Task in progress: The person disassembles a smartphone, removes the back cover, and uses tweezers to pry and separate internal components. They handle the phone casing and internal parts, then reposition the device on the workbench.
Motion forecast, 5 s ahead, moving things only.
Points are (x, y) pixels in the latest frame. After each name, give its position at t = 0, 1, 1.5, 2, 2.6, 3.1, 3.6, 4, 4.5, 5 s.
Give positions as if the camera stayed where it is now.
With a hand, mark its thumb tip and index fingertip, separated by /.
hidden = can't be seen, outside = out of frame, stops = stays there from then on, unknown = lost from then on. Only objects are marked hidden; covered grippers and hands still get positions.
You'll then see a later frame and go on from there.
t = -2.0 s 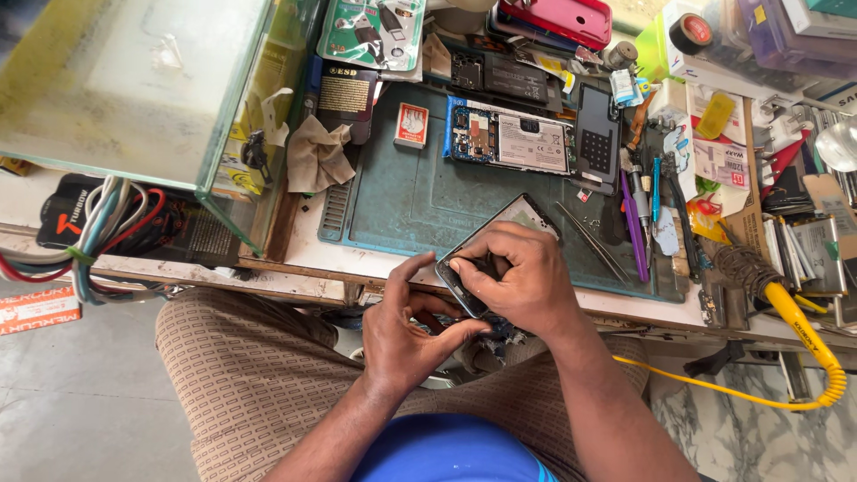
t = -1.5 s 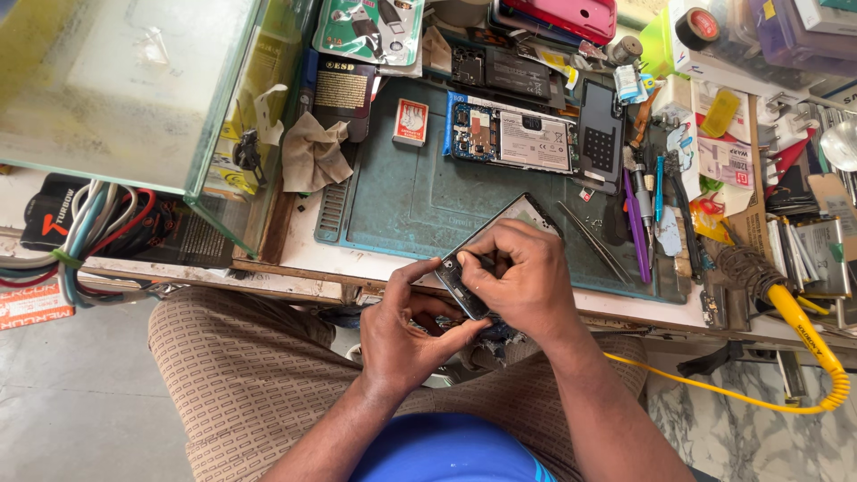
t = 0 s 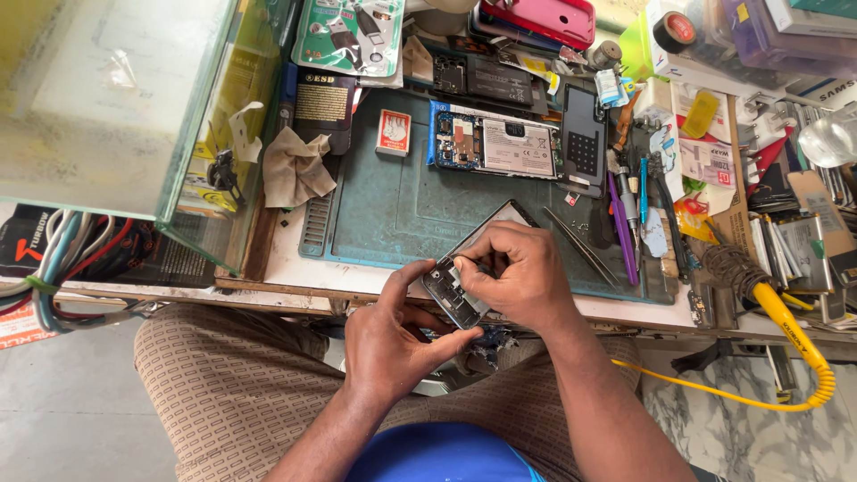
right hand: (459, 263)/(468, 261) (456, 267)/(467, 264) (455, 262)/(467, 263) (466, 250)/(479, 257) (459, 260)/(473, 264) (463, 253)/(480, 258) (459, 258)/(473, 261) (466, 247)/(484, 256) (460, 258)/(476, 263) (460, 256)/(478, 260)

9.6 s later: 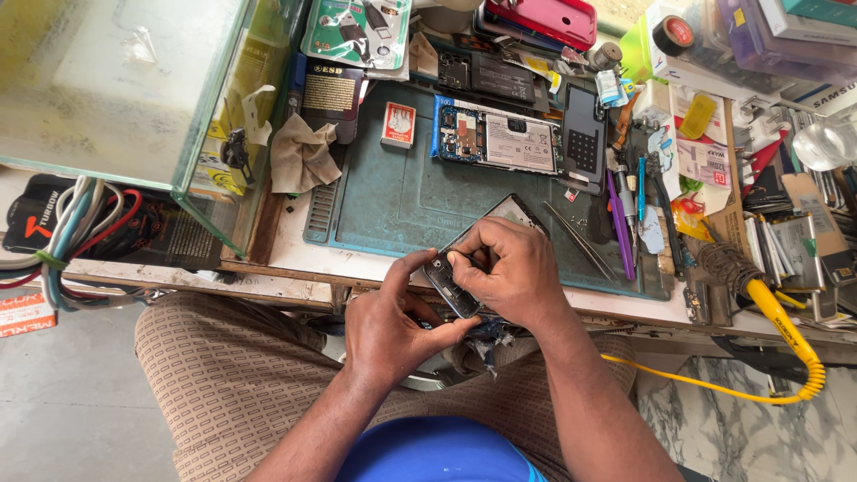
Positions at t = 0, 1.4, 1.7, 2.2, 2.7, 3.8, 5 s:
small razor blade piece: hidden hidden hidden hidden (494, 225) (519, 198) (511, 206)
right hand: (451, 258)/(465, 256) (467, 248)/(473, 244) (459, 255)/(466, 251) (479, 236)/(492, 242) (503, 229)/(504, 223) (524, 203)/(528, 202) (515, 209)/(519, 211)

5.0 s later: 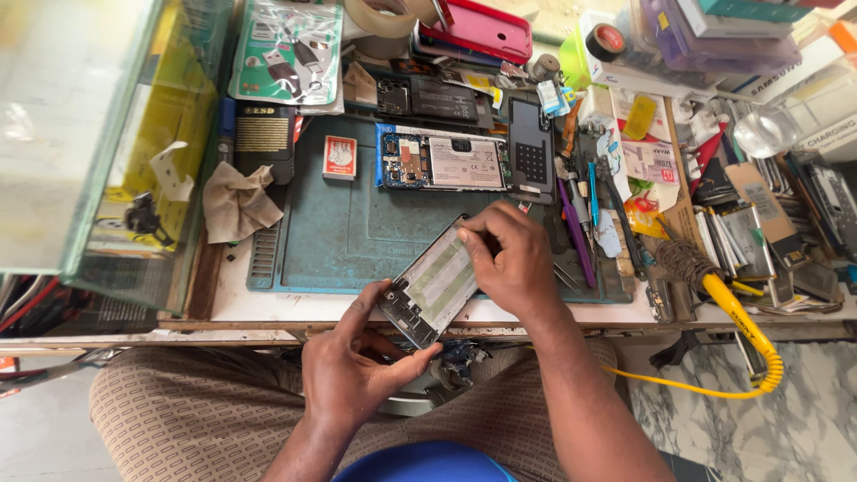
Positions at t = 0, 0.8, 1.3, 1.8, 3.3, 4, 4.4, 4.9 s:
small razor blade piece: (459, 228) (465, 217) (466, 216) (468, 216) (526, 211) (575, 229) (613, 241) (615, 248)
right hand: (464, 231)/(468, 232) (468, 220)/(470, 222) (467, 219)/(472, 225) (468, 220)/(472, 222) (526, 215)/(524, 213) (578, 242)/(588, 217) (617, 259)/(623, 237) (510, 322)/(530, 252)

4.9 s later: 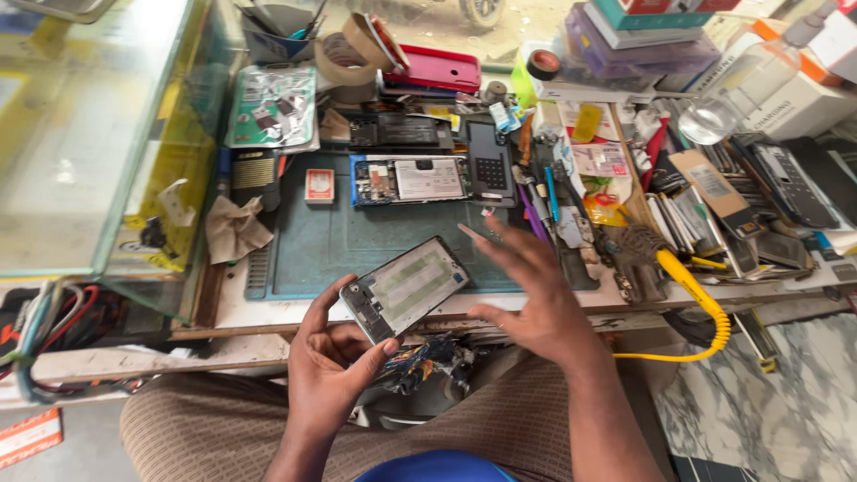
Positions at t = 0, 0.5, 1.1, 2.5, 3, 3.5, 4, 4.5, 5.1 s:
smartphone body with grey rim and orange flex cable: (404, 288) (421, 288) (417, 308) (427, 281) (415, 292) (427, 297) (436, 307) (442, 307) (401, 312)
left hand: (390, 345)/(351, 279) (375, 332)/(358, 263) (406, 350)/(360, 261) (402, 292)/(395, 276) (414, 306)/(411, 286) (413, 306)/(412, 290) (428, 309)/(409, 248) (437, 299)/(436, 272) (389, 298)/(392, 268)
right hand: (476, 310)/(482, 243) (502, 298)/(470, 268) (487, 322)/(465, 296) (476, 316)/(473, 303) (434, 292)/(437, 277) (443, 305)/(450, 282) (449, 331)/(459, 306) (462, 315)/(469, 294) (764, 211)/(803, 197)

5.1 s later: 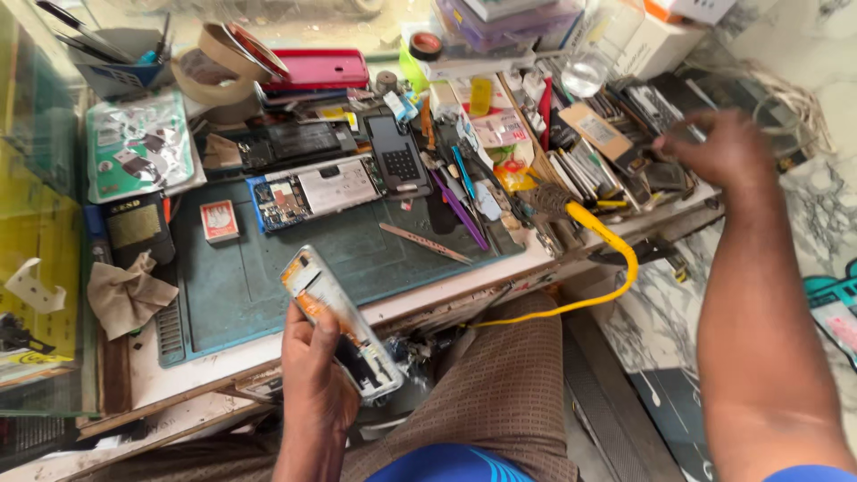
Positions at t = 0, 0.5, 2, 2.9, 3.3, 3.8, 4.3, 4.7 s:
smartphone body with grey rim and orange flex cable: (343, 324) (316, 335) (304, 358) (305, 347) (312, 351) (334, 325) (334, 332) (343, 339)
black and silver phone mid-frame: (659, 114) (672, 77) (330, 333) (363, 306) (341, 330) (396, 262) (374, 265) (343, 273)
left hand: (325, 314)/(322, 282) (282, 310)/(337, 260) (280, 346)/(317, 282) (308, 344)/(319, 282) (299, 354)/(327, 282) (296, 297)/(308, 281) (299, 328)/(289, 306) (290, 360)/(287, 310)
right hand: (643, 143)/(670, 124) (659, 116)/(702, 104) (459, 432)/(396, 343) (443, 319)/(437, 300) (419, 333)/(412, 295) (445, 291)/(444, 251) (418, 278)/(411, 249) (329, 338)/(339, 256)

